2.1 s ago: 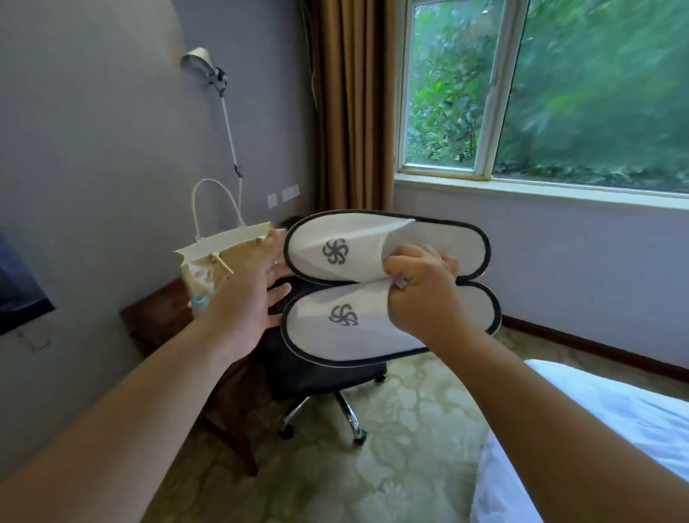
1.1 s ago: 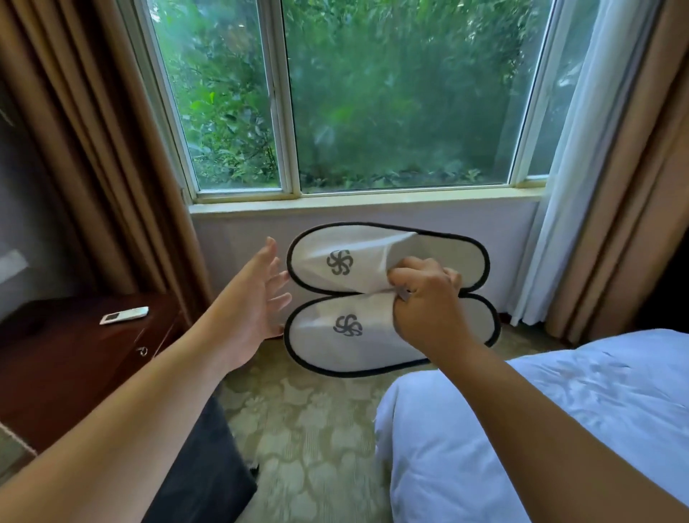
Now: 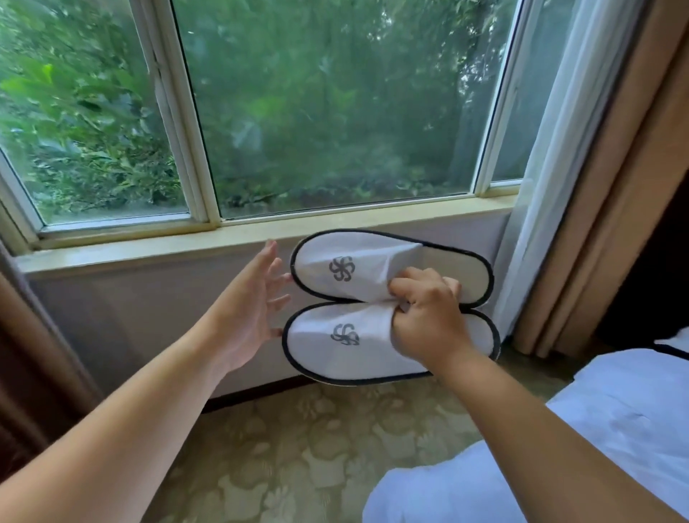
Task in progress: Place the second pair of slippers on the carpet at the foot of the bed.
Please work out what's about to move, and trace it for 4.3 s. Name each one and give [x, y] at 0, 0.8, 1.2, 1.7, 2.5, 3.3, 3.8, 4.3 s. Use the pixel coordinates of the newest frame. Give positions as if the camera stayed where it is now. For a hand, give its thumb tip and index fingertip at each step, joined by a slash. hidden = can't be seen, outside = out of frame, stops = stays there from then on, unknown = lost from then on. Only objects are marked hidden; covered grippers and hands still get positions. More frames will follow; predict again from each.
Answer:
white slipper with dark trim: [392, 269] [376, 195] [401, 189] [443, 198] [526, 237] [499, 306] [480, 366] [474, 413]
white slipper with dark trim: [390, 342] [374, 237] [394, 221] [425, 222] [503, 256] [474, 315] [460, 377] [456, 422]
left hand: [277, 241]/[290, 259] [319, 169]/[315, 189] [353, 164]/[352, 184] [403, 176]/[413, 191] [494, 204]/[490, 225] [489, 278]/[481, 297] [471, 342]/[463, 350] [469, 390]/[462, 400]
right hand: [406, 308]/[392, 310] [387, 219]/[382, 219] [408, 211]/[401, 204] [443, 216]/[434, 209] [522, 252]/[518, 244] [487, 313]/[488, 304] [471, 374]/[469, 367] [465, 418]/[464, 413]

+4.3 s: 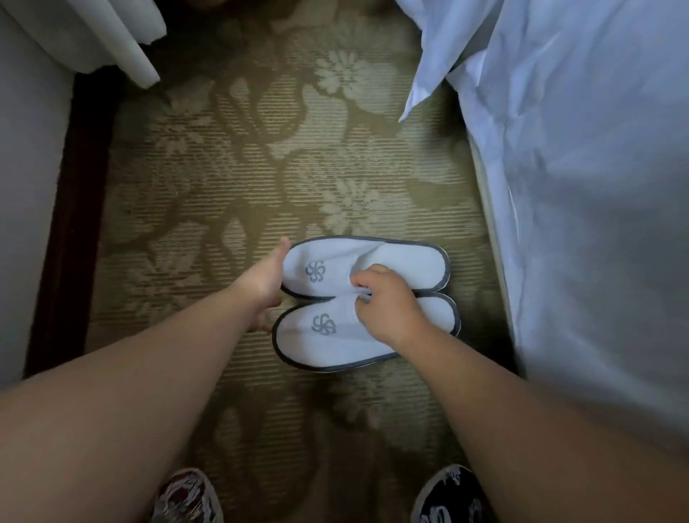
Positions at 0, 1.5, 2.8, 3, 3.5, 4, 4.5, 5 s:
white slipper with dark trim: [364, 267] [370, 269] [377, 237] [385, 232] stops
left hand: [291, 233]/[297, 260] [325, 226]/[305, 244] [329, 193]/[319, 211] [335, 188]/[324, 203] [339, 186]/[327, 199] [338, 186]/[329, 199] [328, 212]/[313, 229] [323, 289]/[291, 316]
right hand: [366, 299]/[360, 303] [431, 233]/[436, 255] [444, 183]/[446, 214] [446, 183]/[453, 210] [449, 178]/[454, 205] [449, 180]/[455, 205] [448, 213]/[458, 241] [426, 272]/[444, 308]

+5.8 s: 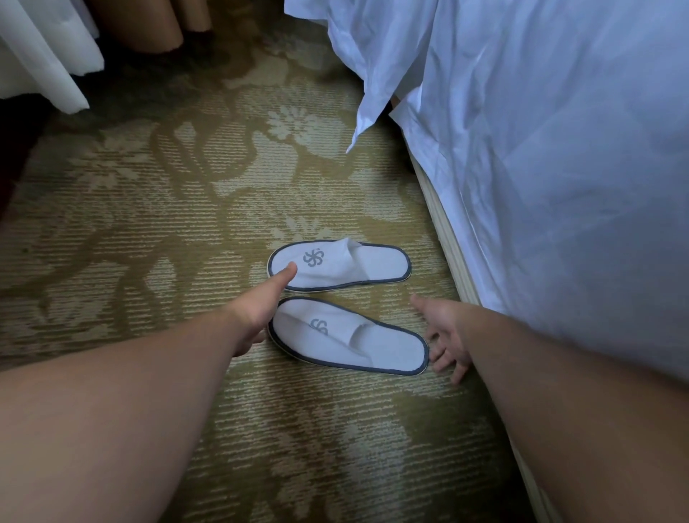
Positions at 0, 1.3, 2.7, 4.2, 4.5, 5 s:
white slipper with dark trim: [348, 339] [347, 321] [347, 313] stops
left hand: [299, 260]/[283, 285] [280, 264]/[272, 289] [279, 255]/[278, 280] [284, 246]/[267, 282] [283, 248]/[268, 280] [284, 240]/[262, 275]
right hand: [404, 295]/[428, 340] [412, 259]/[425, 290] [412, 246]/[416, 274] [405, 241]/[415, 270] [404, 242]/[409, 268] [403, 238]/[414, 264]

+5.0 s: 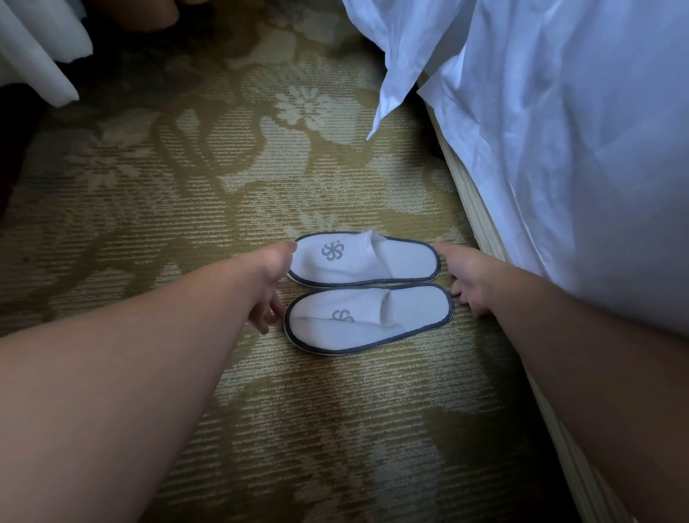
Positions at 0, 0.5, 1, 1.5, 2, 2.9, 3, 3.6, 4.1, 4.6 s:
left hand: [299, 242]/[276, 280] [283, 213]/[276, 241] [287, 212]/[276, 236] [289, 211]/[279, 238] [301, 231]/[288, 258] [301, 259]/[281, 292] [301, 259]/[281, 291] [302, 256]/[280, 282] [283, 253]/[267, 273] [267, 228]/[239, 242]
right hand: [433, 236]/[443, 263] [425, 203]/[442, 237] [424, 206]/[440, 238] [423, 207]/[439, 237] [428, 221]/[447, 250] [428, 241]/[449, 272] [429, 241]/[449, 272] [430, 242]/[446, 270] [382, 236]/[406, 259] [334, 236]/[368, 212]

